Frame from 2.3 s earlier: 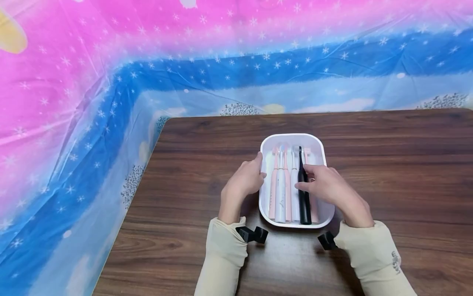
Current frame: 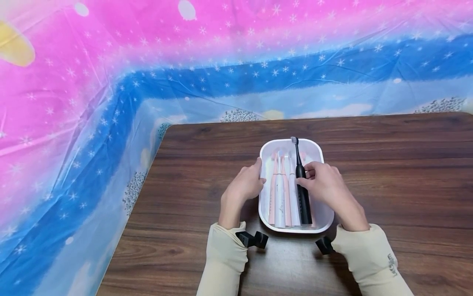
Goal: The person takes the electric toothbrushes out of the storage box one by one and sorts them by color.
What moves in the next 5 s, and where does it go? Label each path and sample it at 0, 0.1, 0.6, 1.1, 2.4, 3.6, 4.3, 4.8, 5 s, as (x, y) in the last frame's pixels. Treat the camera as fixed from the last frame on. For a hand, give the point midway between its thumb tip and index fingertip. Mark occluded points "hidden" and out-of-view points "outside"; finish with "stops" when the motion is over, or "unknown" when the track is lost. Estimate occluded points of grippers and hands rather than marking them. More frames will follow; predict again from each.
black electric toothbrush: (302, 183) (302, 180) (319, 155) (340, 139) (355, 137) stops
right hand: (293, 175) (294, 171) (311, 149) (332, 136) (346, 136) (343, 139) stops

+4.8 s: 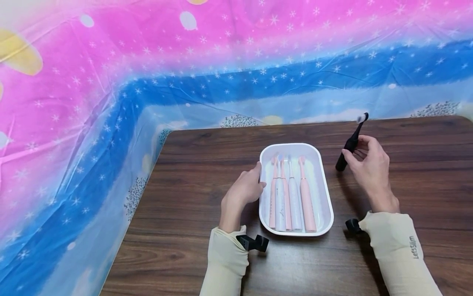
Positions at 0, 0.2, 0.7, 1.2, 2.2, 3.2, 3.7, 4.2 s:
right hand: (341, 144) (340, 144) (341, 144) (343, 143) (350, 141) (317, 151) (306, 158) (296, 164)

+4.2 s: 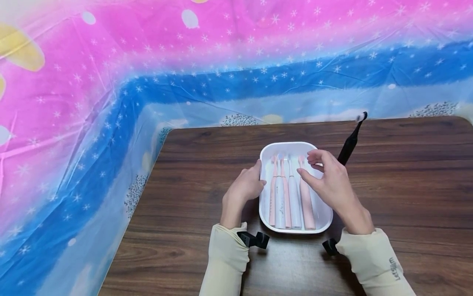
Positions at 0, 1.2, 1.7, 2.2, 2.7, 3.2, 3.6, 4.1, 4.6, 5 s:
right hand: (296, 163) (280, 176) (276, 181) (272, 186) (272, 186) (270, 186) (267, 186) (266, 185) (267, 184) (270, 179)

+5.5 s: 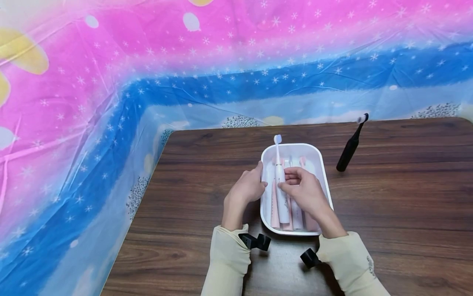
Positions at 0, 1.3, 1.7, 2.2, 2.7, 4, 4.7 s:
white electric toothbrush: (281, 180) (305, 165) (314, 159) (331, 153) (350, 147) (377, 142) (379, 140)
right hand: (275, 176) (298, 162) (308, 158) (322, 154) (340, 151) (365, 146) (368, 141)

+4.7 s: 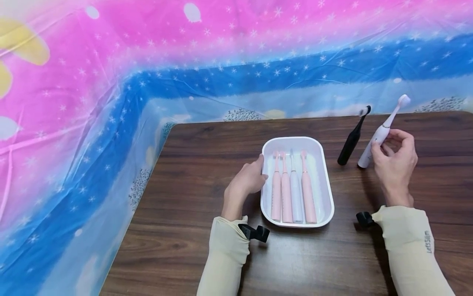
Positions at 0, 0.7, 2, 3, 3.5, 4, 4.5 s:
right hand: (370, 136) (364, 137) (368, 142) (380, 138) (357, 142) (339, 143) (322, 146)

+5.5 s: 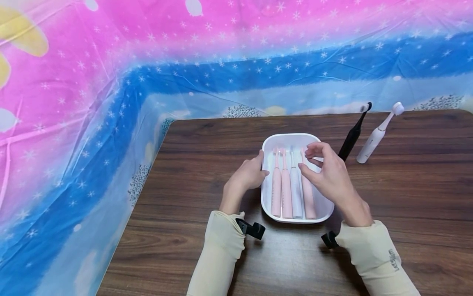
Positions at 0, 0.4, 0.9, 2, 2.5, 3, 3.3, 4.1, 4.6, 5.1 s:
right hand: (297, 156) (290, 160) (282, 165) (270, 173) (269, 176) (270, 175) (269, 175) (270, 177) (266, 176) (266, 175)

